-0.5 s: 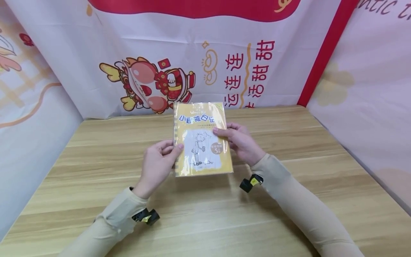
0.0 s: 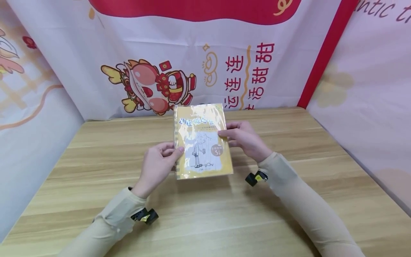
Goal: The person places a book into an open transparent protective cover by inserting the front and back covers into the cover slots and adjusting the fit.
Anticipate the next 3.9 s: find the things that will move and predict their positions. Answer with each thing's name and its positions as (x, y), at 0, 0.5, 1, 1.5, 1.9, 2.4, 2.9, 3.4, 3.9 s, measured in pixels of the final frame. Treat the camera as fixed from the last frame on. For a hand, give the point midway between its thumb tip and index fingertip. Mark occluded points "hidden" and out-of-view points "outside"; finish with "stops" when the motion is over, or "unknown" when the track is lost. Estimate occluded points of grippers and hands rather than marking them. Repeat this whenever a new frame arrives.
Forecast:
yellow book in transparent cover: (203, 141) (203, 143) (204, 146) (205, 149) (205, 153) (206, 156) (206, 158) (207, 160) (208, 164)
left hand: (180, 147) (180, 149) (182, 154) (181, 156) (180, 156) (181, 159) (181, 164) (184, 167) (183, 167)
right hand: (215, 132) (216, 134) (216, 138) (219, 141) (219, 145) (219, 147) (219, 149) (220, 153) (220, 155)

